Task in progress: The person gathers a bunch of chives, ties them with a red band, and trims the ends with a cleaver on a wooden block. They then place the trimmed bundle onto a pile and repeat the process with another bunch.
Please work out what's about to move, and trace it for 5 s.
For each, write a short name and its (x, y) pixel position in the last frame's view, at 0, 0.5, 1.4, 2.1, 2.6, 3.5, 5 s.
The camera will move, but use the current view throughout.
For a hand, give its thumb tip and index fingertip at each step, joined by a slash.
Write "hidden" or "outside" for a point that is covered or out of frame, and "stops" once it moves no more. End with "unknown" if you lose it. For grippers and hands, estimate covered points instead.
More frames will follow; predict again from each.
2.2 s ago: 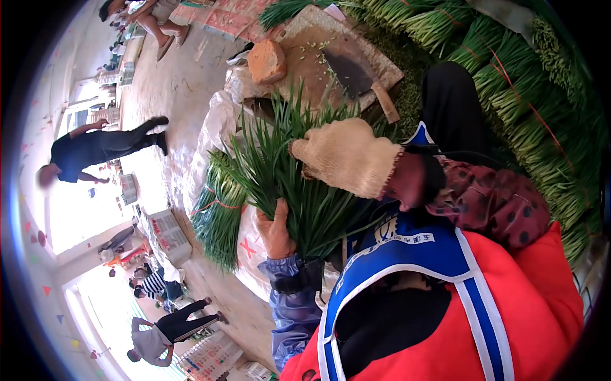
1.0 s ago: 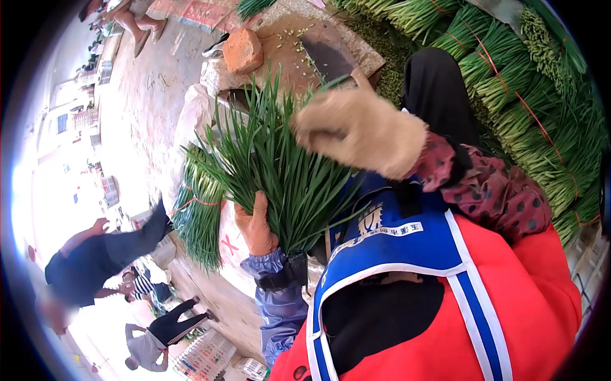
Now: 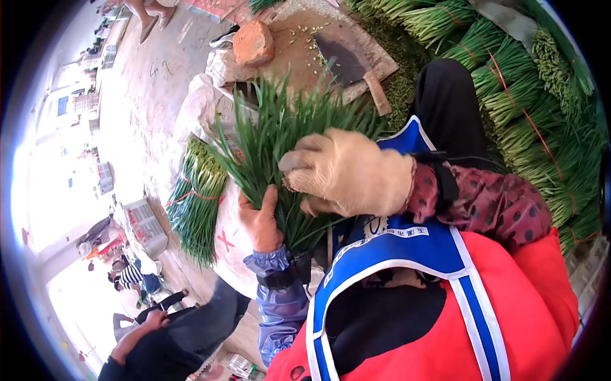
chive bundle with red band: (282, 167) (314, 179) (316, 171) (316, 174) (315, 169) (309, 168) (296, 179)
left hand: (275, 185)/(262, 172) (315, 214)/(284, 155) (306, 175)/(300, 163) (310, 168)/(302, 156) (294, 163)/(287, 156) (291, 161)/(284, 152) (271, 171)/(263, 156)
right hand: (316, 190)/(298, 167) (346, 178)/(333, 162) (352, 140)/(354, 130) (318, 144)/(316, 135) (376, 82)/(370, 77) (354, 162)/(359, 150) (327, 172)/(308, 161)

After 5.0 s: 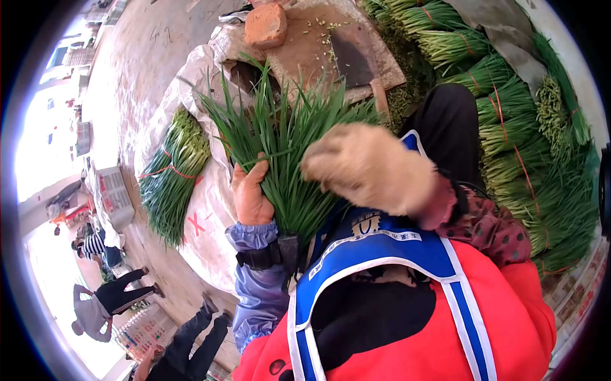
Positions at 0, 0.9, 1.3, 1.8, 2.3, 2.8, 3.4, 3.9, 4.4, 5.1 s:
chive bundle with red band: (286, 171) (304, 167) (286, 177) (311, 184) (324, 185) (341, 182) (309, 190) (309, 189) (314, 191) (314, 197)
left hand: (263, 159)/(256, 142) (292, 177)/(285, 151) (259, 182)/(250, 156) (295, 211)/(288, 187) (344, 238)/(274, 212) (325, 214)/(312, 157) (292, 223)/(282, 171) (295, 221)/(281, 170) (294, 227)/(283, 178) (297, 218)/(306, 180)
right hand: (331, 171)/(314, 156) (345, 188)/(324, 155) (339, 194)/(323, 175) (354, 190)/(339, 175) (372, 184)/(357, 173) (381, 128)/(377, 106) (349, 192)/(352, 179) (349, 195)/(352, 178) (371, 169)/(372, 164) (354, 175)/(358, 160)

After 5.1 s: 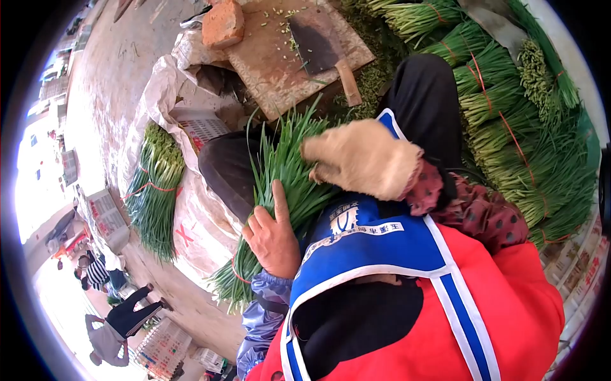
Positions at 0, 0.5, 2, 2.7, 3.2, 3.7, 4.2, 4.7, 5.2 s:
chive bundle with red band: (286, 195) (291, 196) (295, 205) (300, 201) (303, 202) (306, 198) (306, 197) (306, 196) (279, 193)
left hand: (273, 218)/(274, 178) (279, 222)/(287, 185) (296, 226)/(305, 199) (295, 230)/(298, 202) (298, 230)/(295, 202) (297, 229)/(293, 201) (294, 229)/(290, 201) (295, 228)/(294, 200) (275, 229)/(261, 198)
right hand: (319, 168)/(323, 151) (325, 149)/(325, 134) (310, 162)/(310, 140) (333, 152)/(332, 141) (337, 167)/(334, 157) (358, 163)/(360, 154) (368, 134)/(362, 124) (361, 154)/(360, 145) (384, 65)/(375, 58)

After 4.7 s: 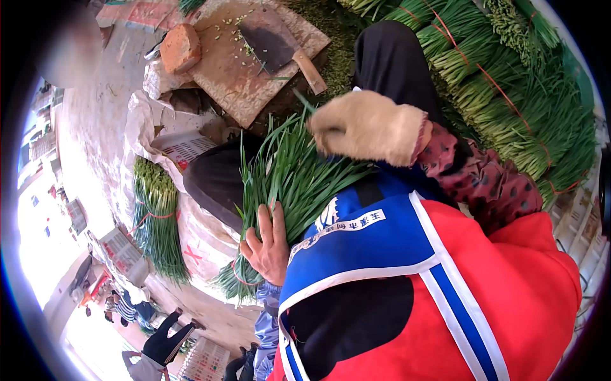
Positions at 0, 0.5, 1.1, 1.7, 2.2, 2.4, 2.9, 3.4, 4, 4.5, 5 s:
chive bundle with red band: (286, 195) (260, 198) (246, 195) (250, 192) (252, 192) (259, 188) (238, 225) (236, 225) (189, 195) (157, 172) (165, 89)
left hand: (283, 228)/(275, 202) (264, 233)/(243, 207) (232, 205)/(233, 194) (236, 200)/(237, 191) (236, 192)/(240, 186) (235, 191)/(239, 186) (177, 303)/(175, 280) (243, 259)/(232, 230) (176, 206)/(171, 172) (154, 162)/(129, 159) (185, 84)/(151, 65)
right hand: (320, 143)/(321, 133) (313, 47)/(305, 42) (293, 142)/(288, 129) (286, 175)/(278, 157) (283, 171)/(275, 162) (259, 129)/(251, 123) (280, 188)/(247, 172) (290, 180)/(260, 160) (169, 217)/(127, 196) (347, 197)/(327, 190) (314, 69)/(308, 53)

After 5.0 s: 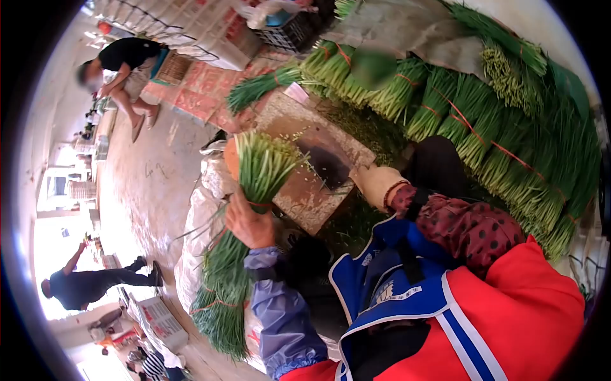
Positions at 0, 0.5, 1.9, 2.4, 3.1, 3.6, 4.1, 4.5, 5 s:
chive bundle with red band: (250, 205) (283, 194) (279, 208) (288, 193) (321, 221) (265, 255) outside (240, 353) (247, 327)
cleaver with wooden handle: (327, 162) (323, 156) (294, 149) (316, 152) (324, 156) stops
left hand: (265, 201)/(236, 183) (311, 188)/(274, 159) (314, 176)/(304, 165) (311, 199)/(278, 171) (321, 223)/(299, 189) (294, 276)/(234, 256) (167, 378)/(141, 376) (254, 347)/(232, 334) (258, 326)/(229, 321)
right hand: (369, 188)/(362, 173) (354, 171)/(354, 154) (324, 166)/(325, 164) (339, 167)/(344, 161) (285, 57)/(280, 51) (330, 275)/(285, 223) (354, 253)/(340, 239) (377, 255)/(367, 241) (374, 252)/(364, 240)

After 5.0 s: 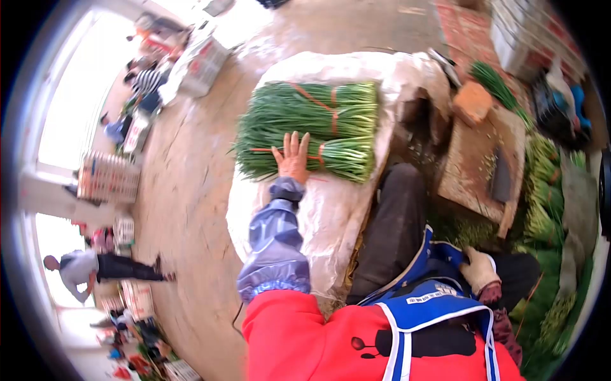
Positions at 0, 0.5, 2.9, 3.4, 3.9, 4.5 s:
left hand: (306, 168)/(305, 132) (325, 190)/(314, 179) unknown

